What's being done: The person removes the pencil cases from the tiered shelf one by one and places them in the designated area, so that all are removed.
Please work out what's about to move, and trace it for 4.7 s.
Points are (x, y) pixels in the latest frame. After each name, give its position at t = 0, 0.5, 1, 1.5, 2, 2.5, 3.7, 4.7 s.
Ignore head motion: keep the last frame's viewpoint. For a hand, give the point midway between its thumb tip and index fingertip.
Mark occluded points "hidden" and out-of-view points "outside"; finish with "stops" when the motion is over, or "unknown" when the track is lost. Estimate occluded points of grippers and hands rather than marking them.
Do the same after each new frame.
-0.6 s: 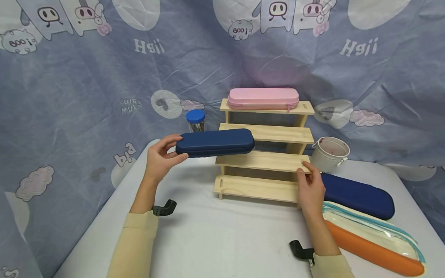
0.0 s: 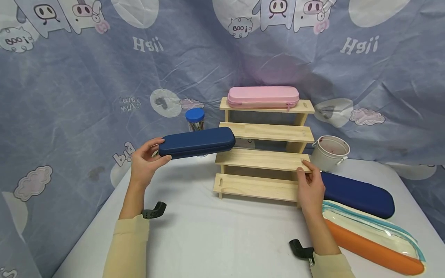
navy blue hard pencil case: (197, 143) (189, 142) (182, 142) (184, 149) (188, 155) (189, 160) (189, 164) (198, 163)
left hand: (172, 149) (163, 150) (158, 150) (162, 156) (166, 161) (169, 165) (171, 168) (175, 144)

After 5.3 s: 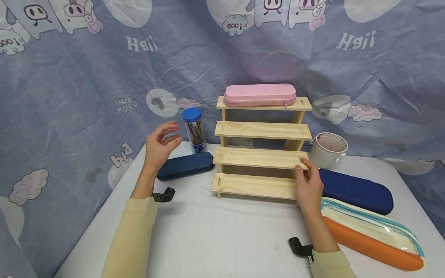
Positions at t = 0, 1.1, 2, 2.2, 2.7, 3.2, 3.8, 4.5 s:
pink hard pencil case: (260, 95) (260, 95) (260, 95) (260, 95) (260, 95) (261, 96) (255, 99) (246, 105)
left hand: (183, 134) (206, 110) (229, 95) (232, 95) (236, 95) (240, 98) (235, 100) (222, 107)

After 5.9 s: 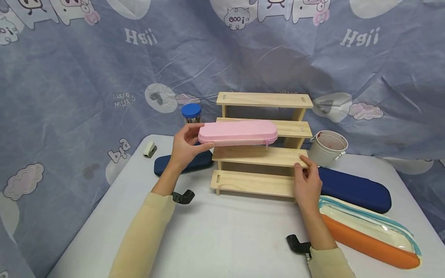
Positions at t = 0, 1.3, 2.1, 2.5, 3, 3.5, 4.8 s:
pink hard pencil case: (238, 133) (219, 151) (210, 161) (203, 164) (190, 165) (179, 165) (176, 178)
left hand: (212, 134) (194, 154) (185, 164) (178, 170) (165, 173) (155, 176) (154, 187)

